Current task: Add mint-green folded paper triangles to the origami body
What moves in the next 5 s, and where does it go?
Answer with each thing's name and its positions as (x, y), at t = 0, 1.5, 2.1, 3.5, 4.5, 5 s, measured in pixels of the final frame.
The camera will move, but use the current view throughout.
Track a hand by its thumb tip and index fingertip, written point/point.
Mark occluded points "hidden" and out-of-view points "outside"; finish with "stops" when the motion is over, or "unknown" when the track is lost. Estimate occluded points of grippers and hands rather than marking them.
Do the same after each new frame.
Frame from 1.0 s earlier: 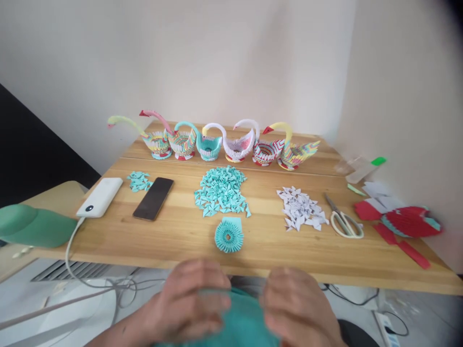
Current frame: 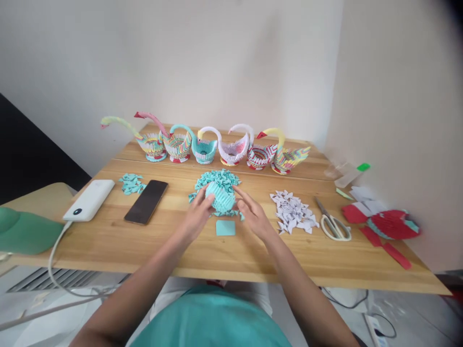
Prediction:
mint-green round origami body: (221, 197) (230, 188) (230, 190) (220, 183) (220, 182) (224, 184)
left hand: (213, 191)/(215, 182) (231, 200)/(225, 177) (231, 202)/(227, 178) (206, 178)/(226, 186) (211, 178)/(224, 184) (218, 182)/(222, 186)
right hand: (238, 200)/(232, 185) (236, 194)/(231, 195) (237, 195)/(234, 195) (249, 188)/(240, 185) (248, 189)/(239, 186) (239, 194)/(240, 182)

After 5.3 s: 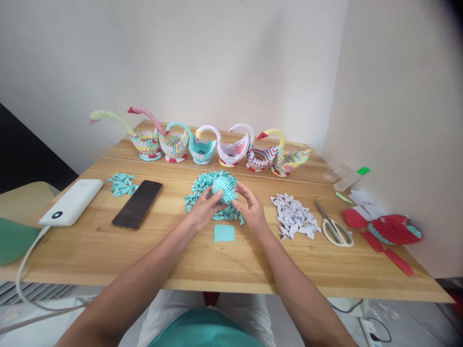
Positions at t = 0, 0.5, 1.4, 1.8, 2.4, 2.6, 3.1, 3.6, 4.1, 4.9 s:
mint-green round origami body: (225, 188) (234, 190) (237, 188) (247, 186) (252, 185) (249, 185) (219, 197) (203, 191) (190, 191) (188, 190)
left hand: (224, 191)/(220, 188) (224, 191)/(224, 185) (223, 193)/(224, 184) (205, 182)/(208, 175) (198, 205)/(202, 203) (200, 205)/(205, 205) (203, 204)/(210, 198) (199, 179)/(209, 181) (185, 179)/(192, 180) (184, 181)/(186, 180)
right hand: (233, 201)/(237, 183) (239, 198)/(238, 185) (246, 197)/(244, 186) (258, 191)/(252, 186) (262, 191)/(257, 186) (256, 192)/(251, 186) (220, 213)/(217, 200) (221, 211)/(216, 196) (248, 190)/(246, 183) (227, 190)/(220, 187)

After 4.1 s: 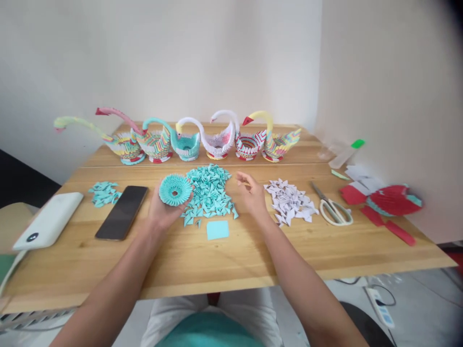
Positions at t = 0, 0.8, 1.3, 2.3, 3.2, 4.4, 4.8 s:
mint-green round origami body: (175, 191) (172, 190) (177, 190) (197, 194) (191, 190) (193, 186) (191, 183)
left hand: (168, 179)/(176, 180) (167, 181)/(168, 181) (171, 181)/(175, 179) (196, 193)/(195, 175) (177, 181)/(190, 178) (184, 182)/(194, 177) (175, 180)/(196, 178)
right hand: (238, 181)/(235, 174) (217, 185)/(208, 182) (209, 185)/(208, 185) (224, 185)/(224, 183) (216, 192)/(218, 188) (223, 186)/(224, 189) (223, 186)/(224, 188)

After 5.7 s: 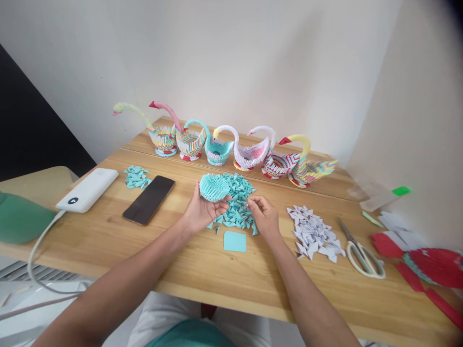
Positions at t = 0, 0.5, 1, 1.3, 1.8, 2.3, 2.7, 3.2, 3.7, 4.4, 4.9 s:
mint-green round origami body: (214, 188) (223, 192) (228, 192) (230, 193) (241, 189) (226, 193) (225, 193) (225, 194) (228, 195) (231, 198) (232, 200)
left hand: (200, 181)/(226, 192) (219, 189)/(223, 180) (233, 206)/(222, 178) (234, 208)/(224, 180) (236, 205)/(238, 178) (224, 207)/(226, 188) (221, 206)/(224, 192) (221, 207)/(226, 194) (221, 207)/(229, 194) (221, 208)/(232, 197) (221, 208)/(232, 197)

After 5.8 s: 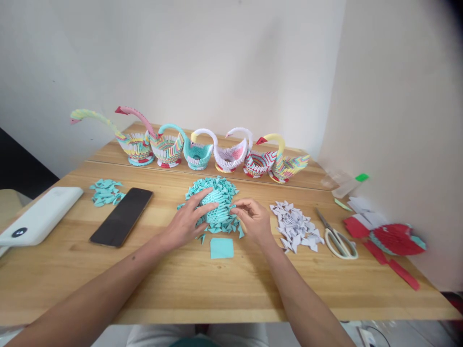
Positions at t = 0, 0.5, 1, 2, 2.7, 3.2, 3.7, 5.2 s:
mint-green round origami body: (217, 207) (218, 208) (216, 208) (211, 200) (215, 206) (215, 209) (216, 209) (213, 205)
mint-green folded paper triangle: (233, 206) (232, 207) (231, 210) (222, 216) (227, 211) (227, 212) (225, 212) (225, 206)
left hand: (206, 218)/(218, 204) (205, 218)/(215, 201) (205, 218)/(214, 202) (206, 210)/(207, 190) (210, 219)/(213, 197) (211, 221)/(215, 199) (212, 223)/(218, 202) (212, 214)/(209, 191)
right hand: (231, 209)/(233, 206) (231, 208)/(231, 207) (233, 209)/(231, 209) (226, 214)/(225, 213) (228, 210)/(228, 210) (228, 211)/(228, 211) (224, 215)/(225, 203) (228, 206)/(219, 208)

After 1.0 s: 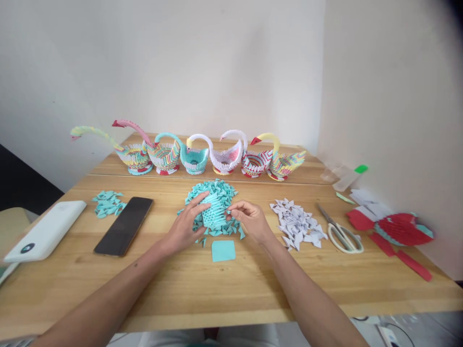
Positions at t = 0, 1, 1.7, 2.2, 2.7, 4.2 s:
mint-green folded paper triangle: (229, 212) (220, 218) (225, 213) (225, 214) (223, 214) (222, 208)
left hand: (204, 222)/(211, 205) (204, 213)/(204, 194) (209, 222)/(211, 200) (210, 224)/(213, 202) (211, 226)/(215, 205) (211, 217)/(206, 195)
right hand: (230, 210)/(228, 211) (223, 216)/(223, 216) (225, 212)/(226, 212) (225, 213)/(226, 213) (221, 217)/(223, 205) (225, 208)/(217, 211)

